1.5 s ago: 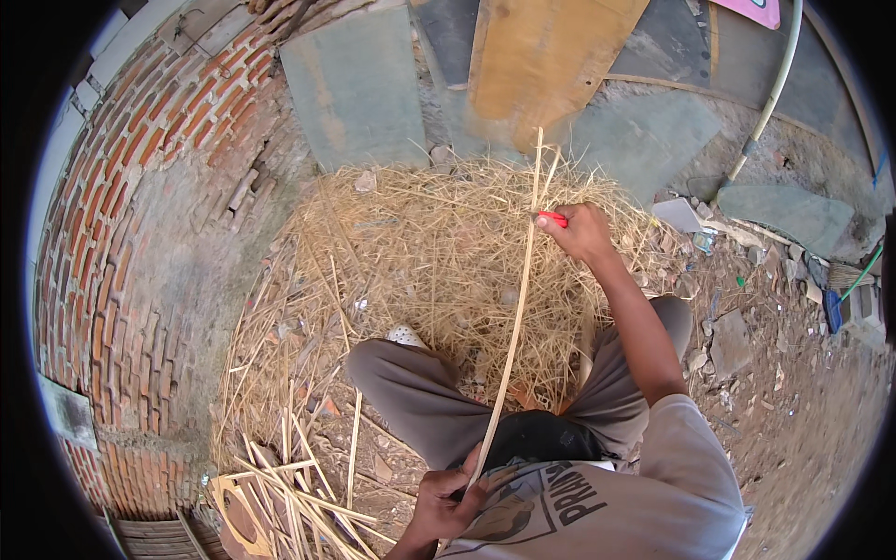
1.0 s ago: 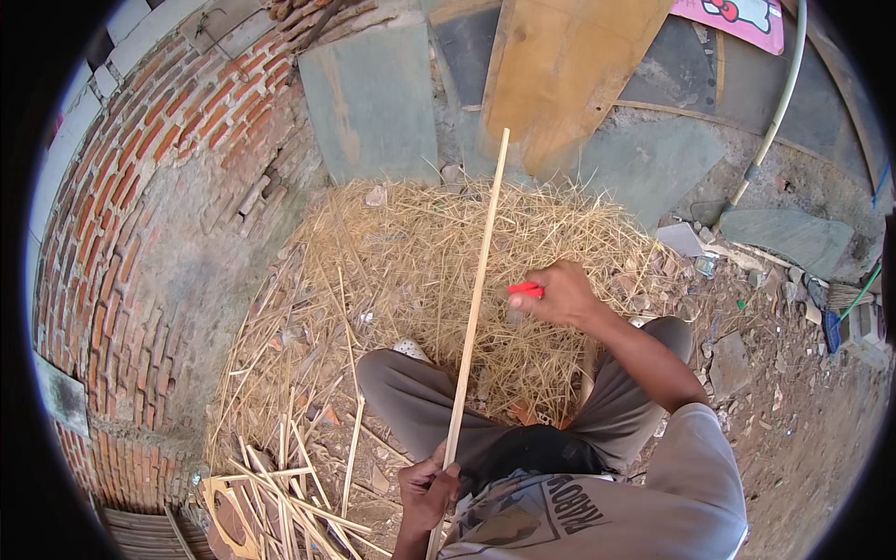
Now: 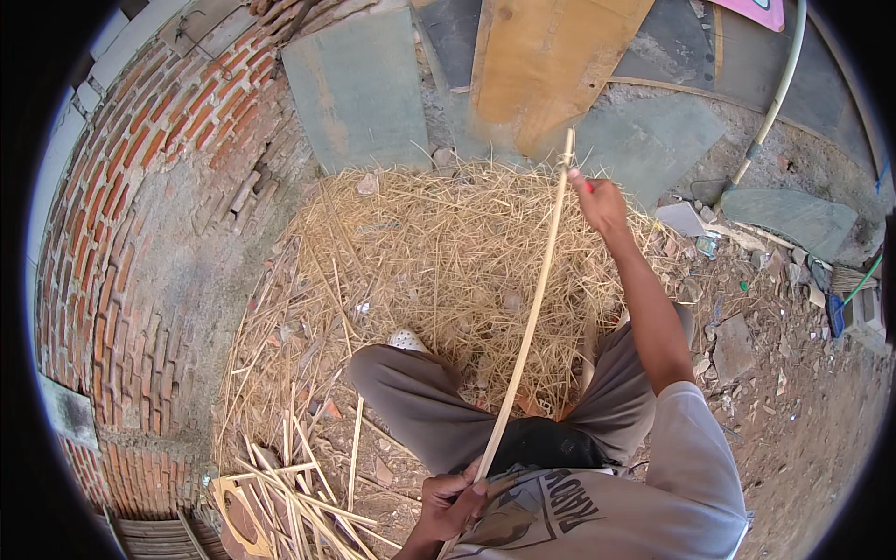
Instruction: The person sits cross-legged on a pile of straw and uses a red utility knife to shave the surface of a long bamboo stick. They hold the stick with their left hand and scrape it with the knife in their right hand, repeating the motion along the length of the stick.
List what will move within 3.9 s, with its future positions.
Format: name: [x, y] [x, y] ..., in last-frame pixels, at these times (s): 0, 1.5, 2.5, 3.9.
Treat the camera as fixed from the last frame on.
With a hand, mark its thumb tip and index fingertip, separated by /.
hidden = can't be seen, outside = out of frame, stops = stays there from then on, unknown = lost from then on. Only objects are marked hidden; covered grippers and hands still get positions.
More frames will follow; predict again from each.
long bamboo stick: [528, 339] [474, 347] [471, 328] [477, 324]
red utility knife: [585, 185] [499, 318] [505, 322] [510, 277]
left hand: [480, 483]/[486, 456] [463, 452]/[466, 429] [451, 436]/[457, 411] [458, 431]/[471, 407]
right hand: [564, 174]/[584, 210] [485, 322]/[523, 308] [492, 334]/[524, 310] [495, 280]/[530, 267]

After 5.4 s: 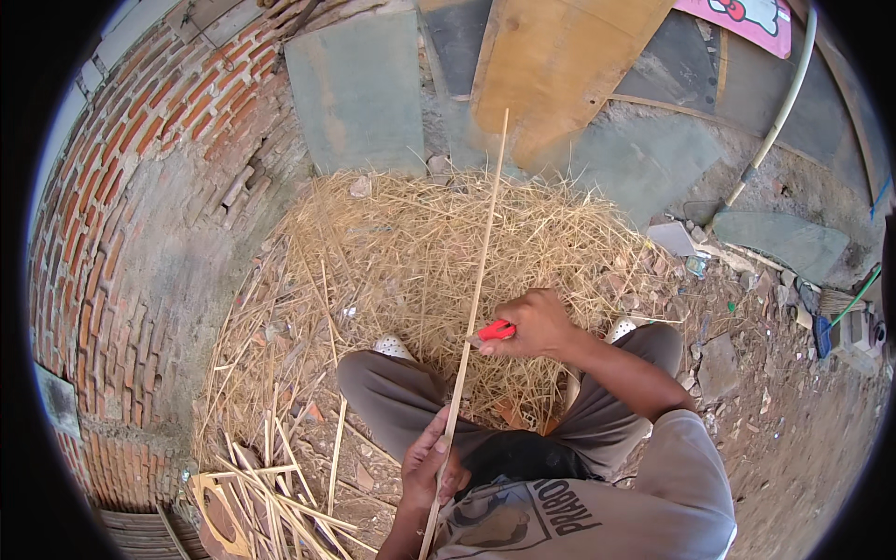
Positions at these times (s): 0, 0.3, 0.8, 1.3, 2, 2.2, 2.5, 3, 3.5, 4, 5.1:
long bamboo stick: [469, 333] [473, 329] [484, 337] [505, 355] [479, 354] [472, 347] [483, 340] [481, 351] [496, 362] [527, 377] [472, 334]
red utility knife: [496, 332] [503, 307] [511, 301] [554, 226] [536, 291] [498, 337] [505, 338] [518, 282] [554, 225] [612, 189] [495, 326]
left hand: [442, 440]/[447, 405] [451, 440]/[456, 406] [453, 459]/[458, 424] [458, 493]/[466, 460] [455, 467]/[455, 432] [451, 458]/[454, 426] [458, 458]/[460, 425] [455, 468]/[457, 434] [463, 481]/[465, 447] [478, 496]/[482, 459] [452, 448]/[455, 418]
right hand: [482, 347]/[517, 323] [485, 332]/[523, 311] [492, 314]/[525, 297] [536, 230]/[562, 237] [514, 301]/[544, 297] [485, 360]/[521, 333] [488, 358]/[526, 332] [497, 294]/[533, 289] [537, 223]/[565, 236] [599, 177]/[616, 205] [480, 329]/[520, 309]

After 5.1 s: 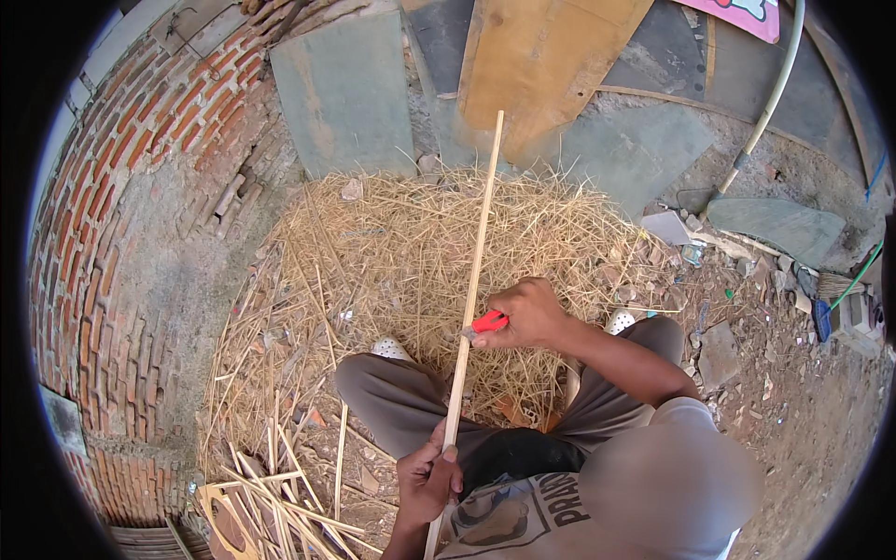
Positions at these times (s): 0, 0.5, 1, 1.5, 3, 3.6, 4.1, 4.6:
long bamboo stick: [465, 333] [490, 348] [532, 372] [457, 337] [451, 349] [465, 342] [493, 360] [451, 354]
red utility knife: [489, 323] [539, 211] [516, 257] [486, 314] [478, 331] [502, 276] [546, 218] [480, 301]
left hand: [450, 448]/[452, 418] [467, 473]/[467, 438] [471, 504]/[476, 472] [449, 458]/[441, 422] [447, 472]/[440, 436] [459, 465]/[449, 426] [466, 492]/[464, 455] [451, 472]/[445, 434]
right hand: [473, 327]/[513, 306] [524, 211]/[552, 223] [619, 156]/[616, 196] [470, 342]/[506, 309] [466, 345]/[501, 324] [482, 293]/[521, 280] [517, 224]/[546, 245] [467, 319]/[501, 300]

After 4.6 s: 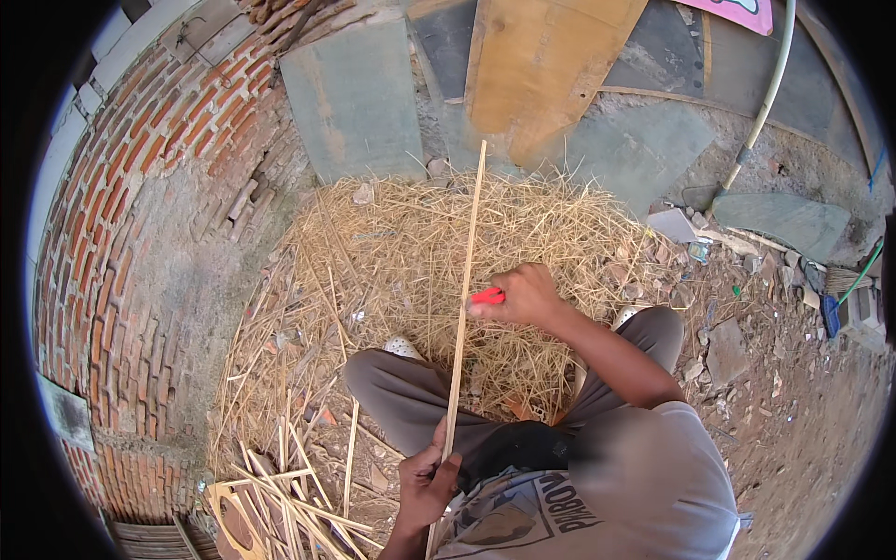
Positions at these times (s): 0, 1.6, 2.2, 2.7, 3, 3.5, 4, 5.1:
long bamboo stick: [459, 346] [470, 347] [462, 363] [458, 361] [475, 365] [482, 368] [491, 332] [489, 332]
red utility knife: [487, 297] [507, 263] [496, 288] [482, 328] [505, 275] [517, 236] [527, 253] [531, 236]
left hand: [457, 461]/[452, 423] [466, 462]/[458, 424] [454, 474]/[451, 439] [453, 471]/[451, 436] [458, 474]/[461, 443] [468, 482]/[468, 448] [464, 452]/[466, 418] [467, 460]/[470, 425]
right hand: [474, 313]/[508, 296] [491, 271]/[526, 271] [480, 289]/[510, 298] [470, 330]/[504, 321] [487, 289]/[521, 292] [506, 232]/[538, 246] [508, 257]/[545, 265] [516, 238]/[550, 239]

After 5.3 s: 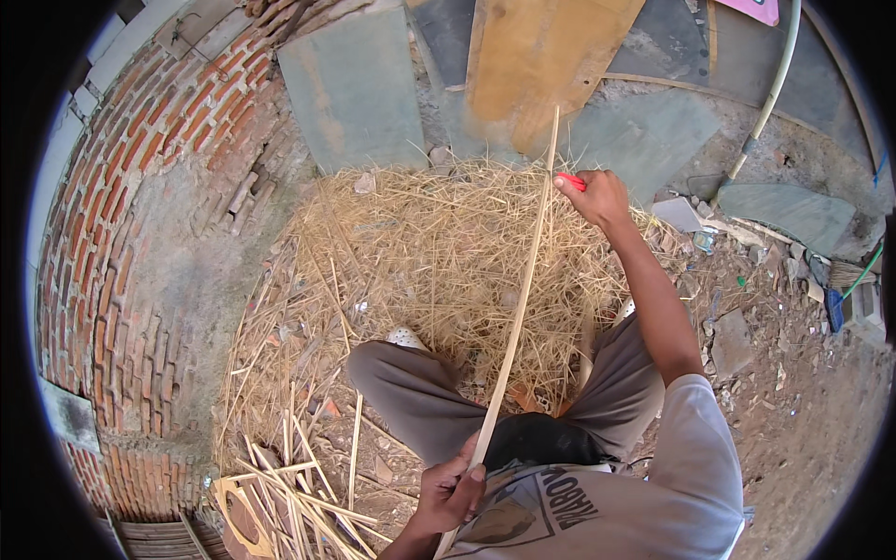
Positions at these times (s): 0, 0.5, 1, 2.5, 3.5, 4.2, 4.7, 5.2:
long bamboo stick: [515, 333] [556, 359] [480, 324] [476, 312] [496, 329] [509, 342] [501, 331] [484, 313]
red utility knife: [573, 182] [544, 234] [507, 297] [516, 259] [541, 212] [573, 173] [622, 172] [523, 241]
left hand: [478, 467]/[483, 433] [479, 505]/[487, 472] [461, 456]/[461, 422] [461, 434]/[457, 401] [469, 450]/[467, 417] [471, 482]/[475, 447] [464, 465]/[469, 434] [461, 451]/[460, 415]
right hand: [551, 180]/[578, 199] [630, 148]/[635, 183] [492, 306]/[524, 282] [488, 291]/[528, 277] [506, 231]/[541, 243] [562, 169]/[586, 181] [603, 161]/[620, 193] [500, 266]/[537, 257]

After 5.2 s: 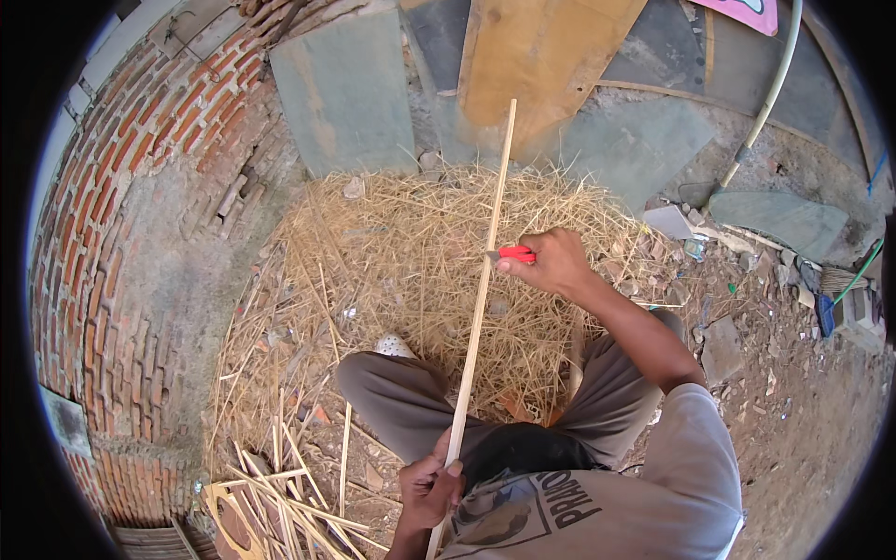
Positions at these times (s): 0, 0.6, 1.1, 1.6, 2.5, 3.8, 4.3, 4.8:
long bamboo stick: [476, 328] [472, 331] [498, 336] [531, 362] [463, 337] [549, 372] [469, 348] [490, 355]
red utility knife: [515, 255] [501, 298] [546, 214] [607, 174] [491, 316] hidden [499, 304] [524, 249]
left hand: [454, 465]/[452, 429] [458, 466]/[452, 430] [469, 476]/[467, 437] [476, 507]/[480, 473] [450, 466]/[445, 432] [481, 510]/[486, 483] [453, 478]/[463, 467] [463, 488]/[459, 452]
right hand: [492, 280]/[529, 270] [484, 312]/[521, 291] [525, 223]/[561, 225] [589, 163]/[609, 189] [477, 329]/[511, 305] [604, 160]/[610, 198] [482, 314]/[517, 297] [496, 276]/[529, 276]

